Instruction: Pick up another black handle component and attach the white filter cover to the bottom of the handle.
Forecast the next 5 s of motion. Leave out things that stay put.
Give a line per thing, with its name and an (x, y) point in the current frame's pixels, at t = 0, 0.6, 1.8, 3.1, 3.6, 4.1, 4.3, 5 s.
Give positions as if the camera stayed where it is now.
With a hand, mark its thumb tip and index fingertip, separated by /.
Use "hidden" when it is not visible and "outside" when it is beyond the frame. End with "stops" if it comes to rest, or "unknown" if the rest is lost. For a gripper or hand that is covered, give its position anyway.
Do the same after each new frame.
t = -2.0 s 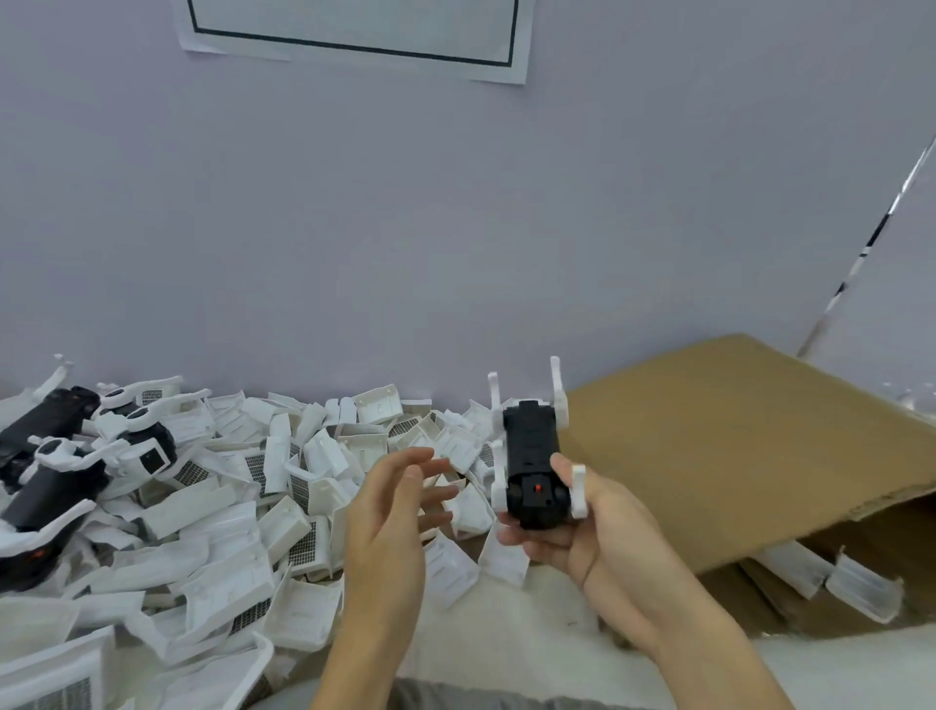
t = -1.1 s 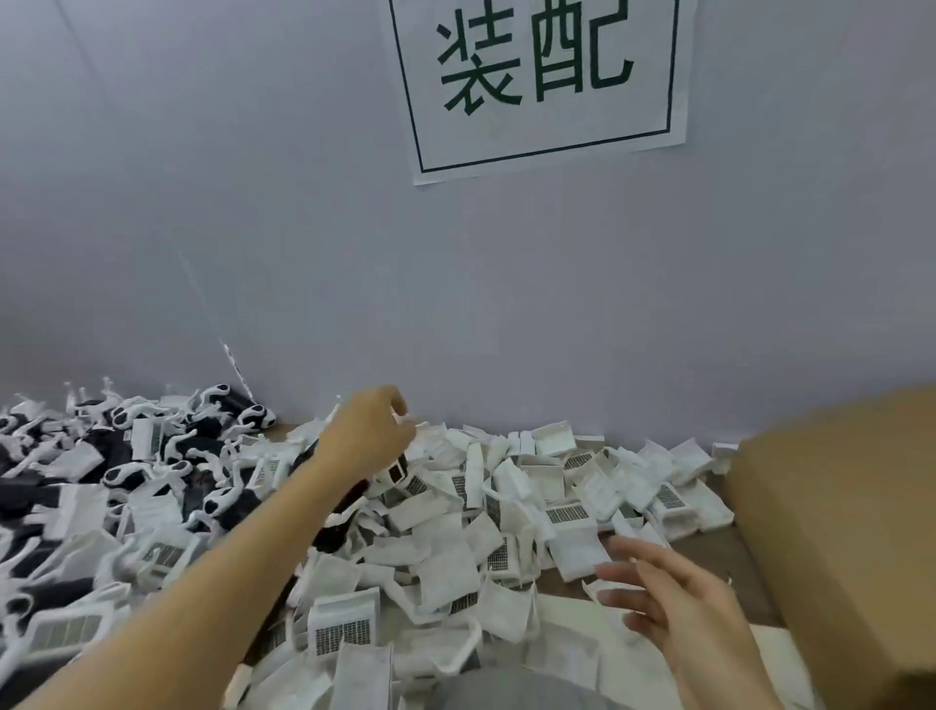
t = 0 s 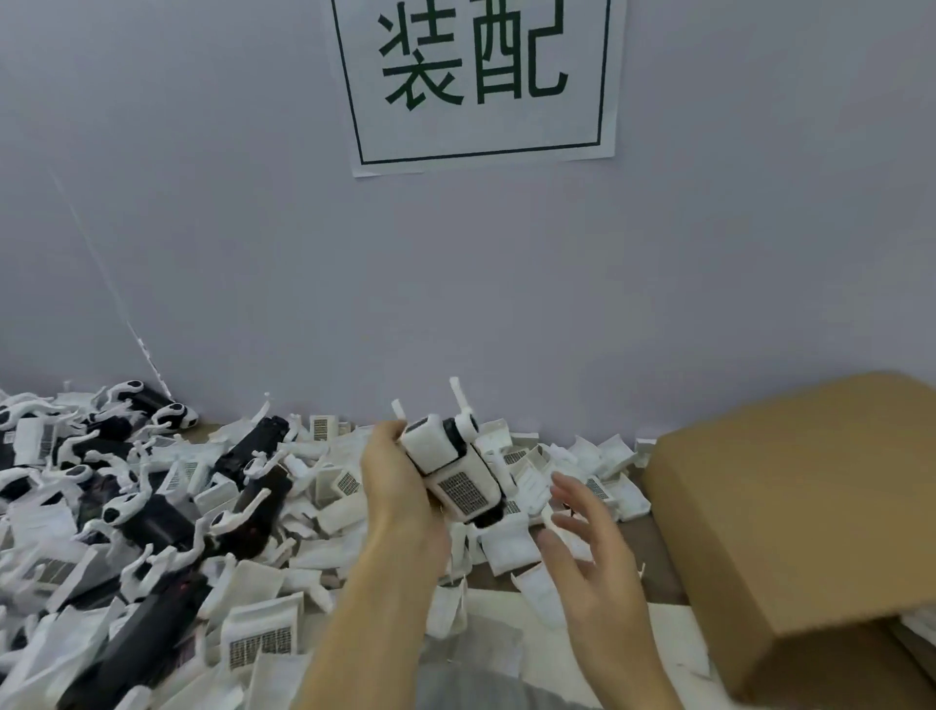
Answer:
black handle with white legs and cover: (456, 468) (571, 515) (557, 502) (594, 508) (528, 492) (524, 491) (542, 500) (547, 507)
left hand: (419, 419)/(447, 429) (572, 498)/(580, 502) (585, 510)/(579, 486) (605, 532)/(601, 506) (497, 485)/(513, 475) (510, 477)/(534, 474) (521, 481)/(554, 486) (527, 488)/(560, 493)
right hand: (535, 527)/(542, 478) (563, 525)/(575, 480) (575, 533)/(581, 470) (581, 506)/(606, 465) (578, 506)/(556, 518) (552, 528)/(546, 523) (549, 530)/(536, 526) (550, 561)/(531, 535)

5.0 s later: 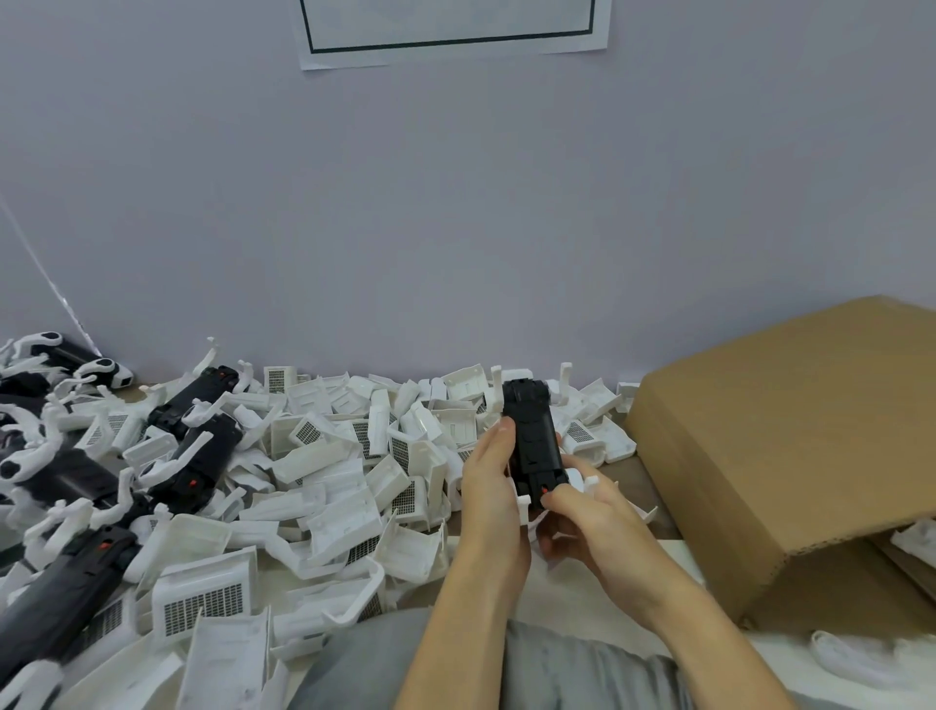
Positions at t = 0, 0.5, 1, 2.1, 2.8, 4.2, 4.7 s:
black handle with white legs and cover: (534, 439) (532, 438) (534, 432) (572, 435) (569, 443) (590, 428) (585, 439)
left hand: (511, 423)/(545, 429) (510, 421)/(542, 432) (514, 416)/(544, 423) (559, 417)/(581, 425) (555, 422)/(580, 437) (498, 413)/(516, 429) (521, 405)/(520, 382)
right hand: (538, 495)/(517, 470) (537, 491)/(520, 469) (539, 490)/(519, 451) (588, 425)/(555, 424) (578, 422)/(555, 428) (605, 425)/(608, 426) (615, 436)/(588, 437)

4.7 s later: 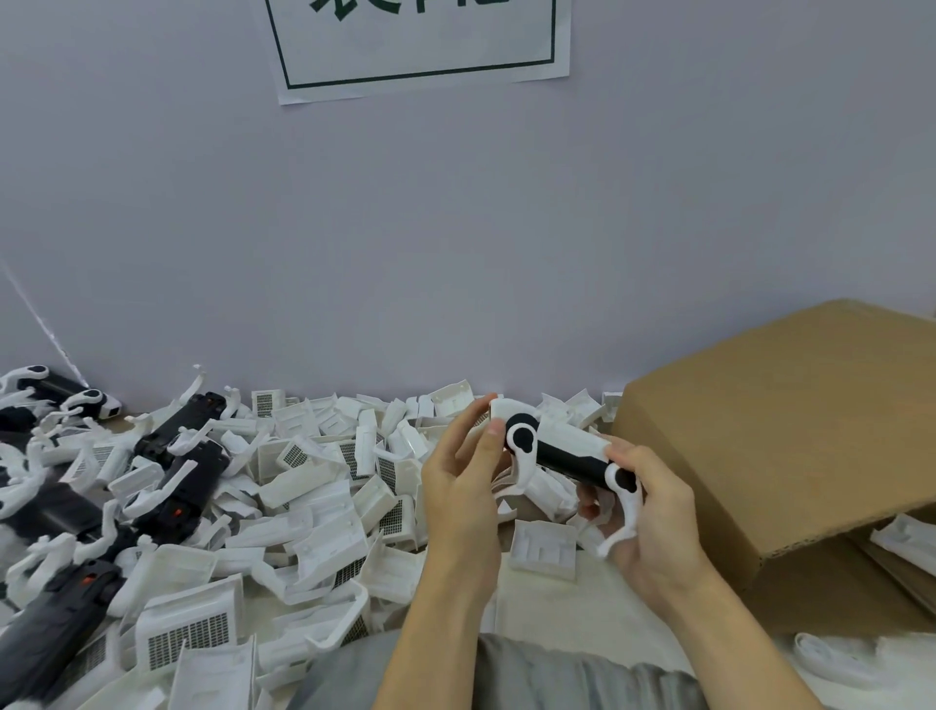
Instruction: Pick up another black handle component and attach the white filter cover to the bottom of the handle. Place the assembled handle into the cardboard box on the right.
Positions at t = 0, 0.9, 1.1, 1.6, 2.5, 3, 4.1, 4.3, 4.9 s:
black handle with white legs and cover: (565, 451) (561, 441) (569, 430) (568, 436) hidden hidden hidden hidden hidden
black handle with white legs: (181, 493) (181, 493) (181, 493) (181, 493) (181, 493) (163, 510) (504, 468) (508, 446) (487, 462)
left hand: (501, 420)/(499, 398) (541, 425)/(532, 390) (528, 405)/(523, 391) (462, 440)/(511, 446) (425, 410)/(433, 407) (216, 499)/(167, 466) (505, 458)/(484, 463) (503, 449)/(523, 472) (493, 457)/(496, 435)
right hand: (593, 447)/(567, 449) (572, 480)/(551, 434) (568, 463)/(569, 430) (594, 444)/(558, 459) (563, 489)/(537, 475) (561, 492)/(535, 481) (492, 495)/(478, 478) (498, 479)/(518, 424) (468, 515)/(495, 456)

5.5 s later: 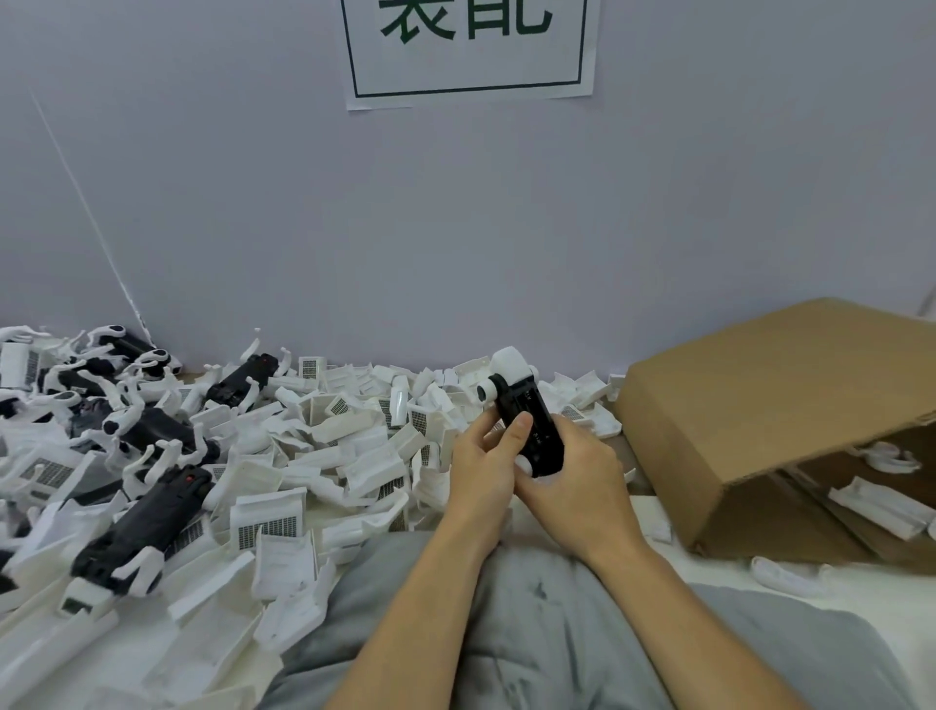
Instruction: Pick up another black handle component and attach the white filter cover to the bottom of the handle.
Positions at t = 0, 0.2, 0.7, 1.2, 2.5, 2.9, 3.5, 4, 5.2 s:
black handle with white legs: (528, 419) (533, 428) (509, 440) (526, 454) (536, 467) (512, 437) (452, 435) (484, 437) (493, 435)
left hand: (528, 416)/(533, 400) (531, 424)/(540, 409) (509, 436)/(514, 420) (529, 453)/(531, 422) (507, 492)/(541, 469) (488, 459)/(508, 425) (488, 411)/(472, 430) (461, 423)/(506, 421) (504, 421)/(512, 415)
right hand: (506, 454)/(522, 434) (513, 460)/(529, 447) (494, 481)/(510, 445) (505, 497)/(517, 467) (525, 450)/(550, 421) (528, 430)/(563, 405) (531, 445)/(515, 461) (514, 452)/(506, 454) (507, 484)/(489, 463)

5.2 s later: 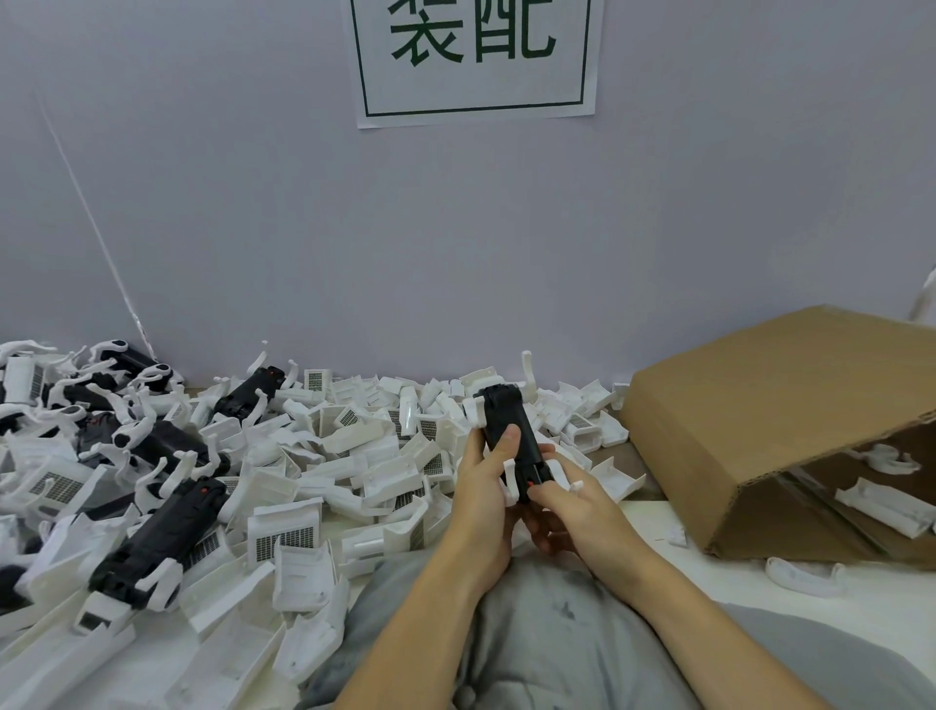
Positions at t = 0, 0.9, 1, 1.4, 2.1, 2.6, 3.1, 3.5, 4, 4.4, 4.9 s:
black handle with white legs: (513, 439) (514, 441) (515, 440) (515, 440) (514, 439) (513, 440) (514, 440) (513, 440) (514, 441) (486, 441) (474, 436)
left hand: (520, 427)/(527, 421) (521, 428)/(526, 421) (522, 428)/(527, 417) (525, 428)/(528, 417) (521, 428)/(524, 415) (522, 429)/(527, 421) (520, 431)/(525, 420) (524, 430)/(527, 421) (521, 430)/(526, 419) (488, 420)/(507, 426) (526, 456)/(500, 415)
right hand: (526, 488)/(507, 468) (526, 491)/(508, 470) (526, 490)/(508, 466) (520, 474)/(505, 466) (527, 488)/(509, 473) (518, 481)/(508, 472) (527, 492)/(509, 479) (514, 455)/(510, 472) (527, 492)/(509, 474) (555, 510)/(516, 454) (612, 476)/(600, 449)

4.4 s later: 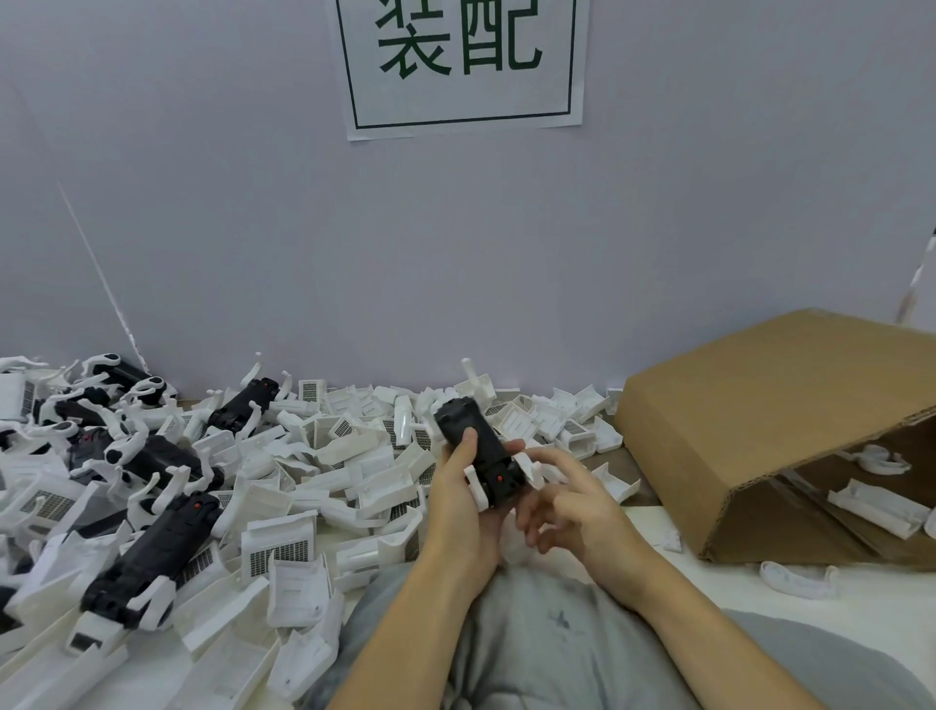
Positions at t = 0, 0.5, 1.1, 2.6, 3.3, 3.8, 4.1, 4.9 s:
black handle with white legs: (480, 449) (468, 445) (490, 452) (517, 455) (535, 460) (533, 447) (529, 444) (522, 455)
white filter cover with grille: (613, 483) (613, 483) (595, 482) (601, 439) (556, 436) (547, 441) (535, 447) (526, 457)
left hand: (481, 428)/(501, 434) (520, 464)/(493, 424) (489, 431)/(529, 440) (519, 466)/(511, 450) (529, 458)/(548, 441) (531, 449)/(553, 425) (533, 442)/(546, 430) (515, 433)/(536, 426)
right hand: (549, 518)/(509, 462) (606, 482)/(594, 455) (601, 497)/(594, 500) (575, 448)/(600, 396) (523, 437)/(556, 420) (533, 446)/(539, 448) (526, 451)/(531, 449) (542, 446)/(520, 443)

